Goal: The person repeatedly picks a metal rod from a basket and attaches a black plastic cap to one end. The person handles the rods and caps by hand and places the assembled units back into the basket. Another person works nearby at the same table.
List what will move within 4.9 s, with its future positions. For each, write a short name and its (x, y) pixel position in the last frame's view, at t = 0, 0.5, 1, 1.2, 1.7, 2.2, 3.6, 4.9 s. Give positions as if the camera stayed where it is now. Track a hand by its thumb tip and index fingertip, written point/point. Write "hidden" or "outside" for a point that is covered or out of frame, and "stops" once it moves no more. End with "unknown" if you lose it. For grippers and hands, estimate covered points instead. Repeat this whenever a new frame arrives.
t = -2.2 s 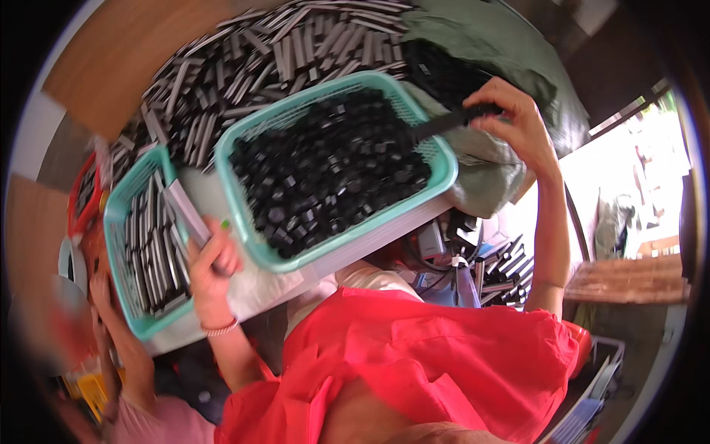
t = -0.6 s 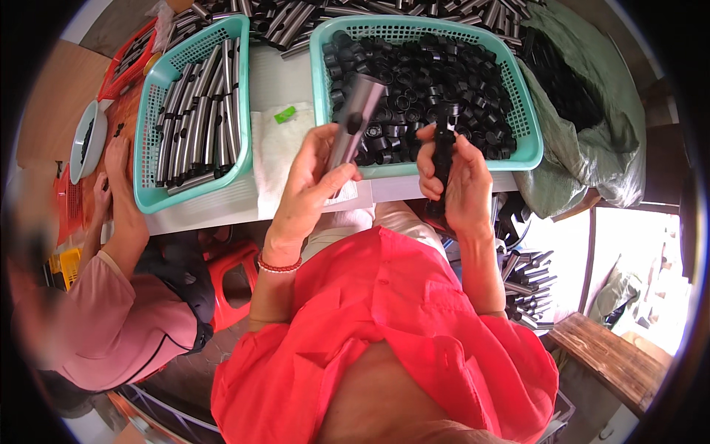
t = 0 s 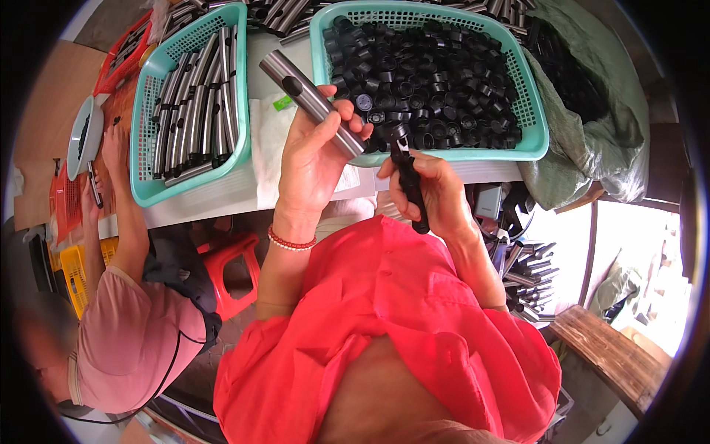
steel tube with side hole: (313, 104) (318, 108) (314, 119) (317, 123) (337, 133) (331, 131) (300, 133) (275, 120)
long black plastic insert: (409, 180) (393, 198) (387, 197) (384, 189) (390, 195) (394, 199) (371, 172) (360, 148)
left hand: (332, 115)/(334, 89) (331, 112)/(334, 91) (342, 131)/(339, 106) (345, 134)/(343, 109) (369, 149)/(366, 127) (357, 139)/(351, 124) (288, 97)/(304, 126) (263, 83)/(273, 114)
right hand: (422, 157)/(389, 177) (395, 174)/(368, 188) (396, 195)/(378, 168) (397, 198)/(383, 163) (394, 195)/(387, 155) (389, 182)/(389, 141) (497, 171)/(461, 118) (530, 243)/(527, 119)

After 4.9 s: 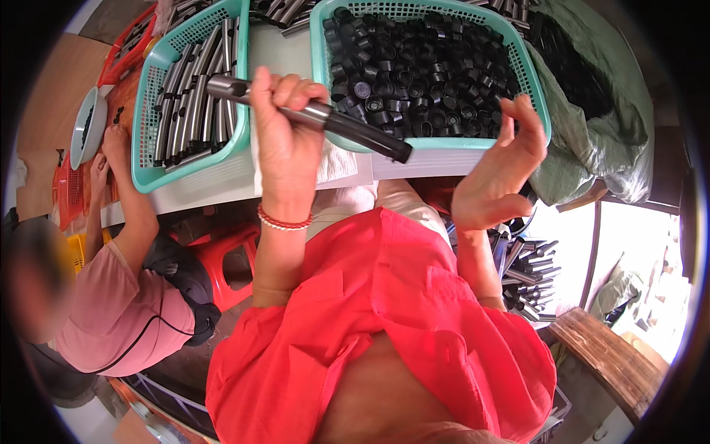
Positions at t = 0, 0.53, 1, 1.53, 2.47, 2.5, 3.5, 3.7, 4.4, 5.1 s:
steel tube with side hole: (270, 102) (348, 111) (341, 98) (328, 112) (337, 124) (336, 125) (325, 120) (350, 127) (329, 123) (318, 135)
long black plastic insert: (355, 131) (403, 157) (405, 128) (406, 136) (416, 146) (415, 146) (401, 143) (431, 154) (403, 149) (399, 145)
left hand: (259, 66)/(268, 97) (337, 80)/(342, 111) (334, 93)/(353, 83) (349, 109)/(347, 104) (379, 130)/(376, 115) (380, 131)/(377, 116) (338, 123)/(357, 109) (387, 134)/(399, 123) (359, 126)/(364, 113) (368, 140)/(356, 116)
right hand: (530, 226)/(525, 101) (446, 195)/(444, 70) (403, 155)/(421, 120) (413, 144)/(409, 125) (413, 155)/(414, 135) (413, 155)/(413, 135) (535, 153)/(498, 94) (582, 183)/(560, 79) (472, 112)/(448, 106) (399, 159)/(399, 133)

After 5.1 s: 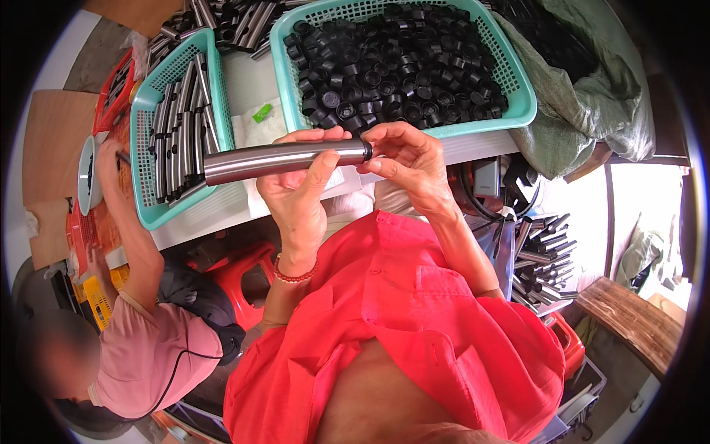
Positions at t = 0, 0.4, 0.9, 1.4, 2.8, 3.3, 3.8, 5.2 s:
steel tube with side hole: (284, 158) (286, 153) (306, 151) (301, 158) (301, 157) (271, 155) (268, 173) (214, 142)
long black plastic insert: (366, 151) (366, 152) hidden hidden hidden (349, 138) (347, 138) hidden
left hand: (333, 153)/(318, 131) (329, 147)/(321, 130) (328, 145)/(334, 131) (331, 155)/(335, 139) (333, 157)/(330, 134) (296, 147)/(292, 127) (306, 158)/(288, 135) (249, 131)/(228, 117)
right hand: (370, 164)/(367, 138) (374, 153)/(368, 133) (376, 122)/(369, 114) (384, 127)/(367, 116) (382, 128)/(369, 130) (381, 104)/(358, 124) (345, 100)/(326, 116) (389, 96)/(388, 77)

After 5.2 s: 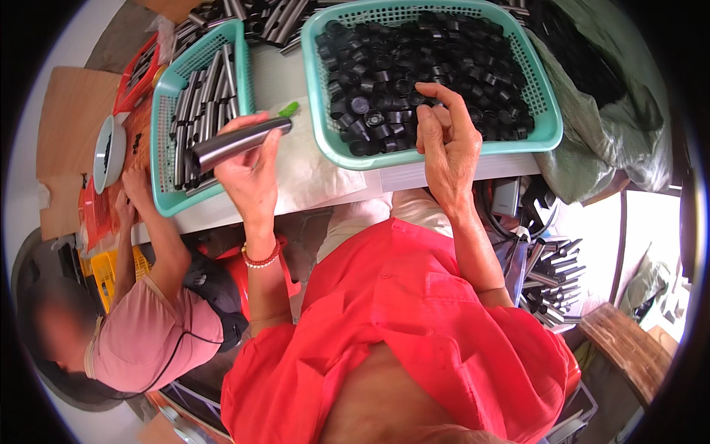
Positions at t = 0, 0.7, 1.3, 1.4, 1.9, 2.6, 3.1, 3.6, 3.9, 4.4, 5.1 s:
steel tube with side hole: (240, 140) (287, 151) (288, 160) (288, 159) (293, 154) (300, 149) (308, 145) stops
black plastic cap: hidden hidden hidden hidden hidden hidden (438, 29) (266, 130) (277, 134) (274, 134) (284, 128)
left hand: (275, 131)/(255, 115) (311, 155)/(299, 142) (313, 161)/(303, 148) (314, 160)/(303, 147) (315, 159)/(306, 150) (319, 156)/(308, 146) (320, 155)/(310, 144) (319, 155)/(305, 148) (320, 155)/(306, 144) stops
right hand: (420, 110)/(420, 91) (508, 25)/(506, 22) (443, 28)/(437, 21) (434, 34)/(426, 21) (421, 27)/(413, 6) (438, 43)/(427, 31) (439, 33)/(435, 25) (266, 121)/(263, 120) (273, 125)/(273, 123) (288, 140)/(264, 130) (289, 145)/(287, 115)

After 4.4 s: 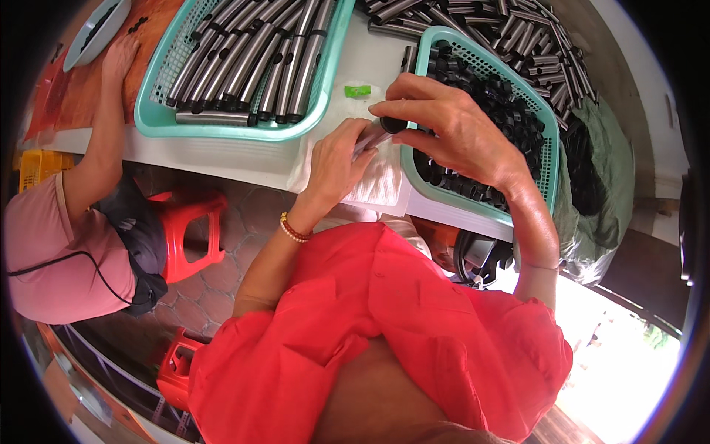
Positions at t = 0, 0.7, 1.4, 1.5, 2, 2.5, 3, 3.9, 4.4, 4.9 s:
steel tube with side hole: (369, 135) (372, 136) hidden hidden hidden hidden (368, 149) hidden hidden (386, 139)
black plastic cap: (393, 122) (397, 120) hidden hidden hidden hidden (378, 141) hidden hidden (408, 131)
left hand: (375, 148)/(366, 134) (376, 150)/(370, 134) (370, 153)/(367, 138) (366, 156)/(368, 140) (383, 161)/(385, 150) (391, 138)/(389, 131) (389, 165)/(377, 163) (373, 188)/(367, 180) (384, 178)/(379, 170) (390, 151)/(381, 143)
right hand: (403, 138)/(385, 110) (395, 141)/(407, 110) (332, 164)/(346, 148) (328, 162)/(341, 149) (323, 144)/(360, 139) (332, 99)/(350, 110) (314, 104)/(327, 125) (316, 185)/(347, 176) (329, 148)/(358, 157) (467, 95)/(410, 90)

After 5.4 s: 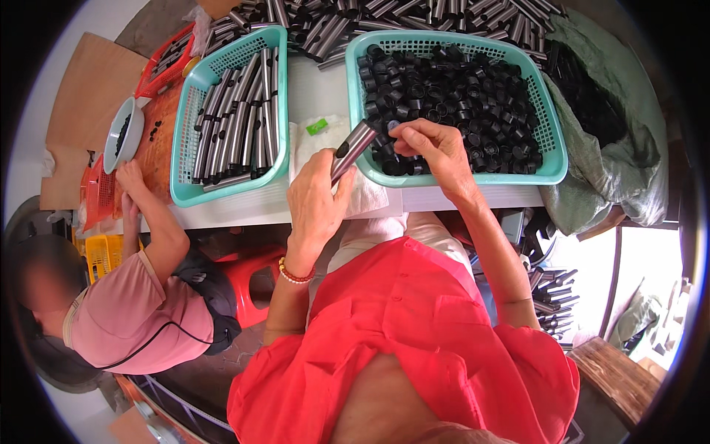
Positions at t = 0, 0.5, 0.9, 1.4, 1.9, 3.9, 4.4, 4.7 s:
steel tube with side hole: (346, 154) (233, 115) hidden hidden hidden hidden hidden hidden
long black plastic insert: hidden hidden hidden (456, 64) (443, 108) (462, 156) (444, 161) (444, 170)
steel tube with side hole: hidden hidden hidden hidden hidden (394, 135) (363, 118) (348, 115)
left hand: (351, 169)/(335, 159) (234, 125)/(221, 114) (372, 56)/(373, 48) (437, 68)/(431, 59) (425, 117)/(434, 100) (380, 149)/(379, 119) (332, 101)/(343, 75) (314, 90)/(337, 62)
right hand: (407, 131)/(395, 135) (393, 147)/(388, 144) (394, 154)/(392, 153) (388, 160)/(391, 159) (459, 113)/(467, 91) (476, 125)/(440, 128) (458, 137)/(421, 144) (452, 152)/(429, 180)

